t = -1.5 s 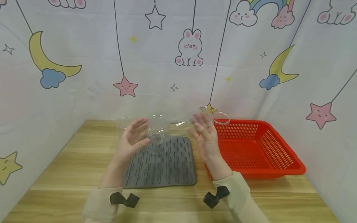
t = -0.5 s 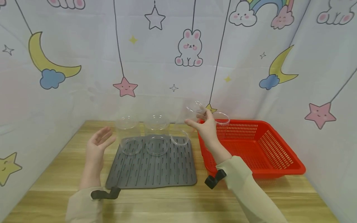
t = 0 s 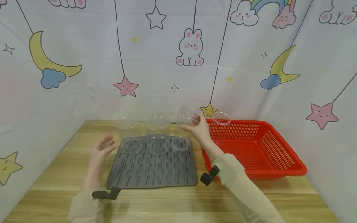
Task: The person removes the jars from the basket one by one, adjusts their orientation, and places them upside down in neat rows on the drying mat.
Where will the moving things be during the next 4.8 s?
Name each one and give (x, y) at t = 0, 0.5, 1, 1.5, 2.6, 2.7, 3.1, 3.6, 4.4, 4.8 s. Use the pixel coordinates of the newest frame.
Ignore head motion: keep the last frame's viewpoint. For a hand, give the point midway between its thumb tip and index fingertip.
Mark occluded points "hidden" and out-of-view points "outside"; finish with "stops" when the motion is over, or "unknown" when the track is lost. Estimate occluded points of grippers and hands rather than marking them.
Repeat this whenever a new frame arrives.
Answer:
clear plastic jar: (218, 132) (218, 132) (218, 132) (218, 132) (218, 132) (218, 132) (218, 132) (217, 132) (221, 124) (224, 118)
left hand: (112, 138) (113, 143) (114, 145) (114, 146) (114, 145) (114, 146) (114, 145) (114, 145) (110, 139) (107, 128)
right hand: (185, 119) (182, 122) (181, 122) (183, 119) (225, 110) (223, 114) (217, 122) (214, 124) (218, 113) (217, 107)

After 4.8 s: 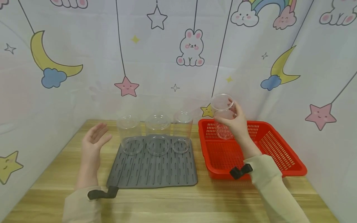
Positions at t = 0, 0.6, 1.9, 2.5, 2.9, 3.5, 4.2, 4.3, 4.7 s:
clear plastic jar: (224, 118) (205, 121) (187, 140) (182, 139) (176, 134) (172, 132) (170, 132) (168, 132) (163, 134)
left hand: (107, 128) (130, 125) (163, 138) (157, 137) (148, 135) (145, 133) (145, 135) (143, 135) (128, 133)
right hand: (218, 108) (197, 112) (167, 141) (169, 139) (191, 124) (193, 126) (187, 123) (185, 122) (176, 124)

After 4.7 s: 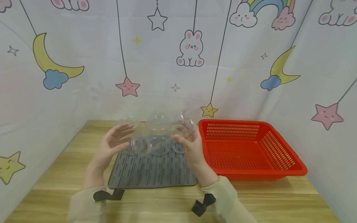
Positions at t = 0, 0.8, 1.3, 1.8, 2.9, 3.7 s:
clear plastic jar: (163, 134) (138, 149) (129, 154) (125, 157) (120, 158) (120, 157)
left hand: (128, 134) (116, 140) (115, 144) (115, 145) (117, 147) (117, 148)
right hand: (175, 124) (143, 138) (131, 141) (123, 144) (117, 144) (133, 141)

